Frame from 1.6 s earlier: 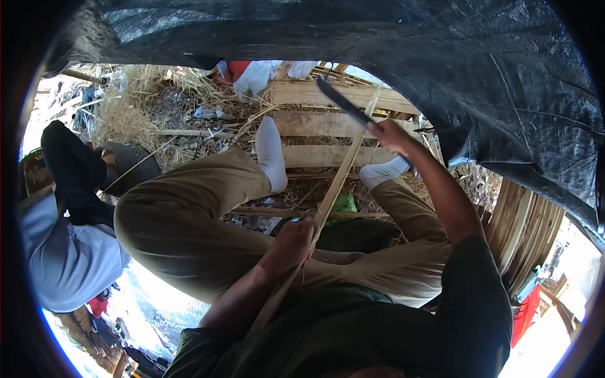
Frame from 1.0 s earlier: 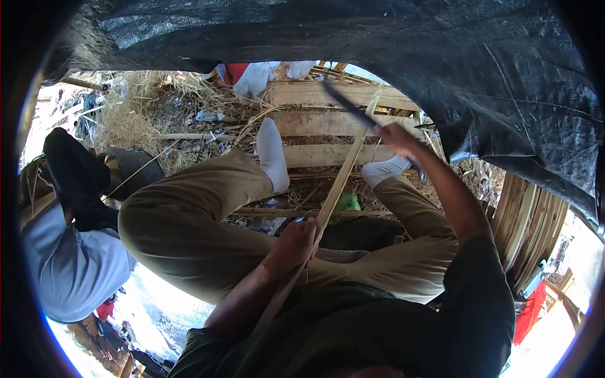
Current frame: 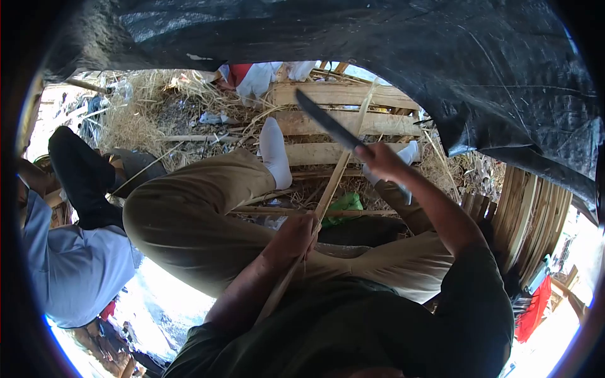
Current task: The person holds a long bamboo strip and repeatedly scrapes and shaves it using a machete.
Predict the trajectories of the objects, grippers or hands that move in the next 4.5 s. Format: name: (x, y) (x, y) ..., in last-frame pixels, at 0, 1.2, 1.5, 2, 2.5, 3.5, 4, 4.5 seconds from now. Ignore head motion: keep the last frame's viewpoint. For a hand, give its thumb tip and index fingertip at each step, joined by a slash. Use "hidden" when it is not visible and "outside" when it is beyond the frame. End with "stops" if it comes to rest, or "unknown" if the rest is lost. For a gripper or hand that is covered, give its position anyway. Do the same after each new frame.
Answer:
long bamboo strip: (324, 203) (324, 208) (323, 210) (324, 218) (324, 217) (330, 222) (336, 228) (347, 222)
machete: (350, 141) (368, 133) (368, 133) (342, 164) (368, 143) (362, 162) (344, 191) (367, 167)
left hand: (311, 211)/(317, 236) (313, 215)/(313, 239) (313, 216)/(314, 239) (316, 226)/(317, 241) (313, 225)/(315, 240) (322, 233)/(318, 241) (326, 240)/(322, 247) (337, 227)/(335, 247)
right hand: (357, 149)/(367, 163) (373, 141)/(378, 159) (370, 143)/(377, 161) (356, 171)/(364, 184) (371, 154)/(375, 170) (371, 170)/(376, 188) (363, 209)/(358, 205) (375, 188)/(375, 188)

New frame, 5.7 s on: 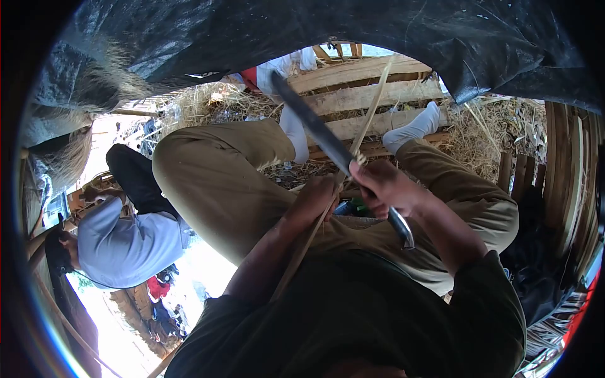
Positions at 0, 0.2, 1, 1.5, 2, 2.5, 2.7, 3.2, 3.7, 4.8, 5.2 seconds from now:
long bamboo strip: (340, 177) (338, 176) (330, 189) (324, 184) (324, 180) (327, 186) (325, 187) (320, 190) (320, 184) (314, 181) (312, 183)
machete: (338, 154) (348, 156) (319, 169) (327, 166) (368, 133) (356, 139) (369, 125) (361, 112) (352, 115) (368, 94) (364, 97)
left hand: (335, 176)/(338, 192) (338, 177)/(339, 191) (329, 180)/(328, 199) (325, 183)/(328, 195) (322, 176)/(330, 186) (324, 184)/(333, 196) (321, 189)/(330, 205) (313, 192)/(320, 210) (313, 193)/(319, 206) (307, 189)/(313, 204) (305, 190)/(312, 205)
right hand: (354, 163)/(371, 190) (360, 165)/(374, 199) (328, 188)/(342, 195) (356, 195)/(368, 225) (383, 147)/(391, 150) (378, 149)/(373, 141) (386, 135)/(388, 133) (364, 119)/(391, 125) (357, 119)/(382, 130) (367, 104)/(385, 116) (365, 104)/(384, 115)

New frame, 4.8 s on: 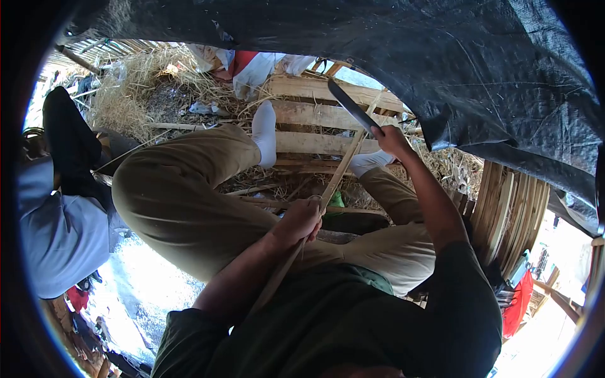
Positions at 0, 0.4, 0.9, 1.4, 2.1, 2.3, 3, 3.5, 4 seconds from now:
machete: (368, 123) (365, 125) (342, 145) (358, 135) (358, 141) (346, 152) (358, 143) (340, 166) (353, 154)
right hand: (367, 131)/(375, 145) (367, 131)/(376, 145) (354, 153)/(362, 163) (363, 141)/(372, 151) (363, 147)/(370, 159) (356, 157)/(364, 173) (363, 150)/(371, 166) (352, 169)/(358, 187) (361, 163)/(369, 179)

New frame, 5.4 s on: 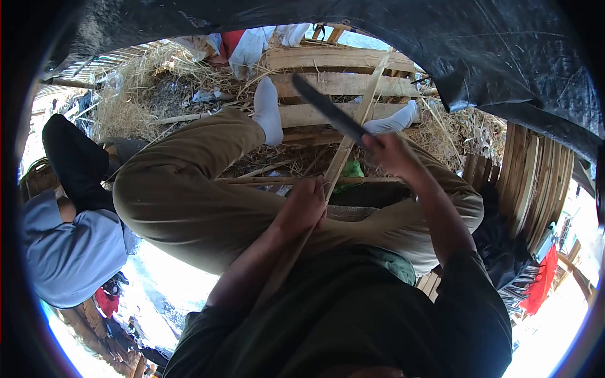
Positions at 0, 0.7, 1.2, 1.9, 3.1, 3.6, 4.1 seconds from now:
long bamboo strip: (332, 175) (330, 177) (335, 175) (324, 171) (325, 180) (320, 179) (326, 176)
machete: (354, 129) (335, 137) (343, 138) (466, 95) (326, 168) (407, 120) (358, 136)
left hand: (322, 176)/(326, 199) (323, 178)/(327, 199) (330, 173)/(332, 198) (319, 169)/(323, 188) (319, 174)/(328, 188) (322, 179)/(331, 183) (320, 172)/(326, 191)
right hand: (367, 136)/(375, 153) (346, 151)/(356, 160) (347, 154)/(354, 173) (462, 114)/(454, 142) (343, 185)/(353, 217) (412, 138)/(426, 144) (382, 145)/(382, 137)

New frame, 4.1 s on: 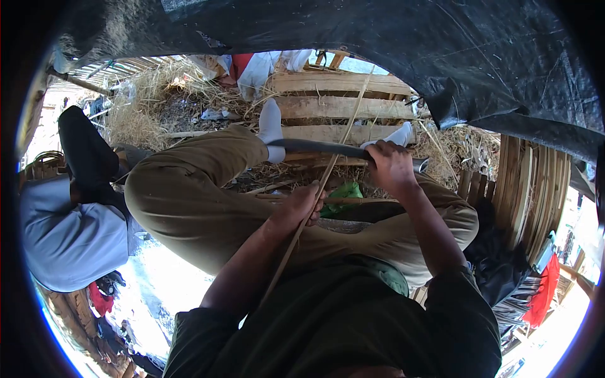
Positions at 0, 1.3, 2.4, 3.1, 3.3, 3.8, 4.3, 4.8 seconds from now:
long bamboo strip: (321, 186) (328, 175) (321, 177) (322, 178) (322, 177) (323, 174) (318, 178) (320, 185)
machete: (352, 151) (355, 122) (330, 149) (367, 94) (360, 117) (332, 157) (328, 170) (336, 155)
left hand: (317, 183)/(322, 200) (321, 177)/(326, 196) (316, 183)/(319, 196) (316, 191)/(318, 198) (315, 190)/(318, 197) (317, 186)/(319, 193) (311, 187)/(316, 198) (312, 193)/(315, 212)
right hand: (374, 159)/(373, 152) (365, 132)/(385, 147) (345, 153)/(372, 159) (373, 102)/(389, 113) (373, 117)/(388, 120) (352, 163)/(367, 166) (349, 174)/(369, 174) (351, 160)/(373, 166)

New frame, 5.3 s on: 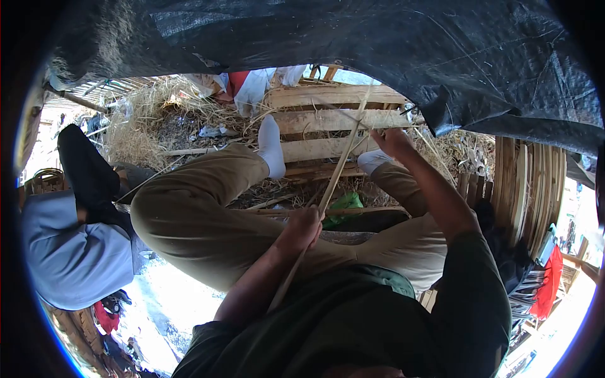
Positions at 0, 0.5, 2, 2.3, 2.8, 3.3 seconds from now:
machete: (364, 126) (360, 121) (375, 134) (348, 155) (339, 168) (349, 162)
left hand: (319, 210)/(321, 221) (317, 206)/(323, 220) (316, 205)/(316, 231) (320, 219)/(314, 220) (313, 220)/(311, 211) (316, 232)/(313, 221)
right hand: (367, 135)/(385, 145) (362, 133)/(380, 142) (378, 151)/(394, 160) (364, 162)/(379, 172) (351, 179)/(371, 178) (361, 164)/(376, 163)

